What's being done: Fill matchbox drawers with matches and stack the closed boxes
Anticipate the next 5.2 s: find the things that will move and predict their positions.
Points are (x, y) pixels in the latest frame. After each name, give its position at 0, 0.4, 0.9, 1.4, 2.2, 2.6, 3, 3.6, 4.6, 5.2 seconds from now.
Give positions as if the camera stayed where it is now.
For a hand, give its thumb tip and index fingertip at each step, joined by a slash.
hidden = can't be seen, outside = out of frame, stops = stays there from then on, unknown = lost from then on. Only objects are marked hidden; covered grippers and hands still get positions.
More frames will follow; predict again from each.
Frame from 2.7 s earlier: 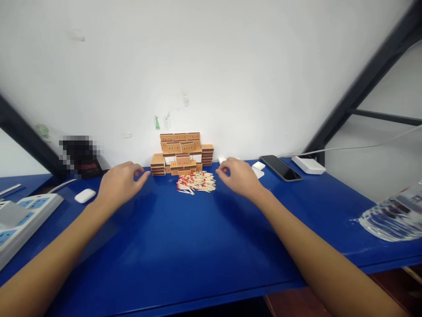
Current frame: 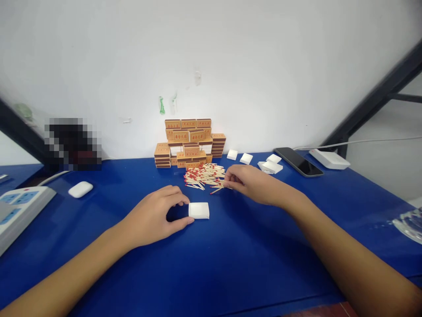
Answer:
small bunch of red-tipped matches: (218, 189) (202, 206) (201, 214) (201, 216) (200, 216) (202, 215) (202, 215) (202, 215) (202, 215) hidden
small bunch of red-tipped matches: hidden hidden hidden hidden hidden hidden (220, 186) (211, 202) (207, 207) (205, 209)
right hand: (223, 183)/(229, 187) (207, 208)/(210, 209) (207, 211)/(208, 214) (207, 210)/(211, 215) (206, 212)/(207, 216) (229, 183)/(230, 182) (224, 186)/(230, 190) (215, 201)/(223, 205) (214, 207)/(217, 211) (211, 211)/(216, 215)

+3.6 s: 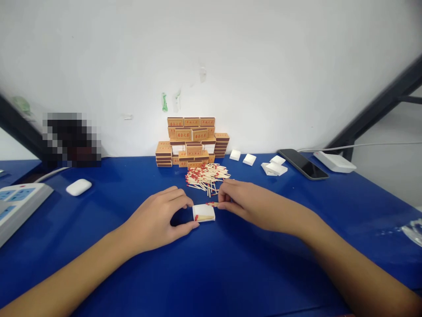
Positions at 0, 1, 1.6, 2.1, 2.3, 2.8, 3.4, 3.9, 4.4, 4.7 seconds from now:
small bunch of red-tipped matches: (214, 204) (209, 209) (207, 212) (205, 213) (202, 213) (203, 213) (202, 214) (200, 214) (205, 216) (205, 216)
right hand: (218, 204)/(226, 207) (217, 210)/(220, 214) (214, 214)/(220, 218) (210, 214)/(216, 217) (204, 213)/(207, 214) (210, 215)/(213, 219) (204, 214)/(208, 217) (204, 218)/(206, 220) (230, 181)/(233, 184) (226, 191)/(225, 193)

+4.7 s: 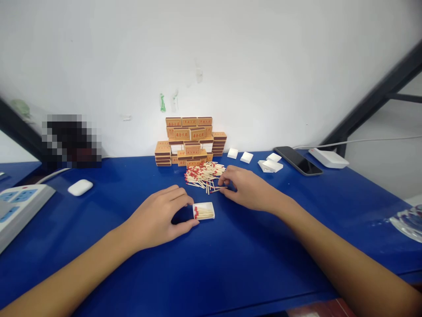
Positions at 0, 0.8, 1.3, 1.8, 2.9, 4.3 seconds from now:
small bunch of red-tipped matches: (220, 188) (220, 198) (206, 212) (206, 211) (204, 210) hidden
right hand: (223, 188)/(222, 190) (227, 201)/(229, 202) (218, 215)/(219, 216) (211, 210)/(213, 208) (218, 214)/(209, 220) (230, 178)/(234, 180)

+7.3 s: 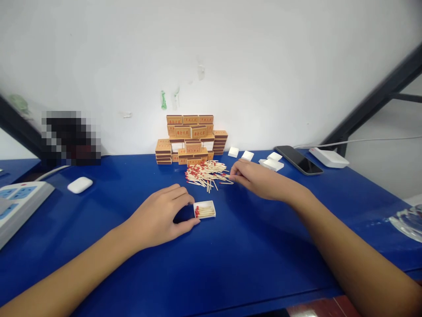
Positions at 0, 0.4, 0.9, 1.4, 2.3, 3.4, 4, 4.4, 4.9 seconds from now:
small bunch of red-tipped matches: (229, 177) (205, 206) (204, 210) (203, 208) (204, 209) (204, 207) (204, 207) hidden hidden
right hand: (231, 175)/(234, 181) (209, 205)/(215, 208) (206, 209)/(208, 211) (209, 207)/(211, 211) (210, 204)/(211, 207) (211, 202)/(212, 206) (215, 200)/(216, 206) (212, 207)/(210, 214) (212, 209)/(210, 214)

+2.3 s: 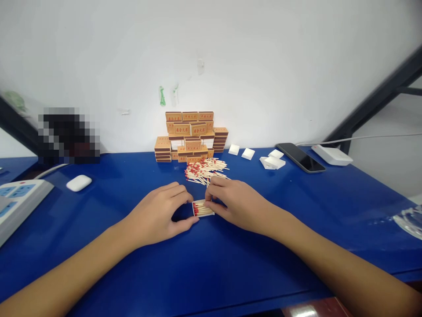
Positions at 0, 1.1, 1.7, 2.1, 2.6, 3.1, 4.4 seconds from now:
right hand: (209, 202)/(210, 205) (210, 200)/(212, 204) (214, 198)/(216, 205) (212, 206)/(209, 213) (212, 207)/(209, 213) (208, 204)/(208, 209) (223, 173)/(225, 175)

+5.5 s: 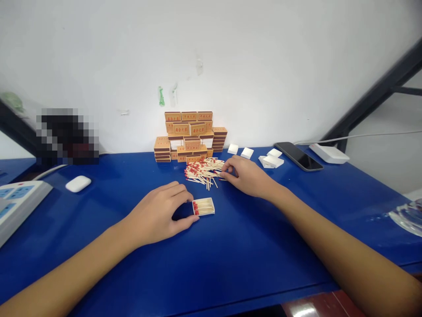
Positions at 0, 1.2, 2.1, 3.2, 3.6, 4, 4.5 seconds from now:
small bunch of red-tipped matches: (221, 173) (231, 181) (214, 188) (201, 205) stops
right hand: (222, 173)/(224, 174) (231, 181)/(238, 183) (214, 186)/(222, 192) (205, 204)/(208, 207) (203, 207)/(206, 212) (202, 208)/(206, 212) (207, 203)/(208, 208)

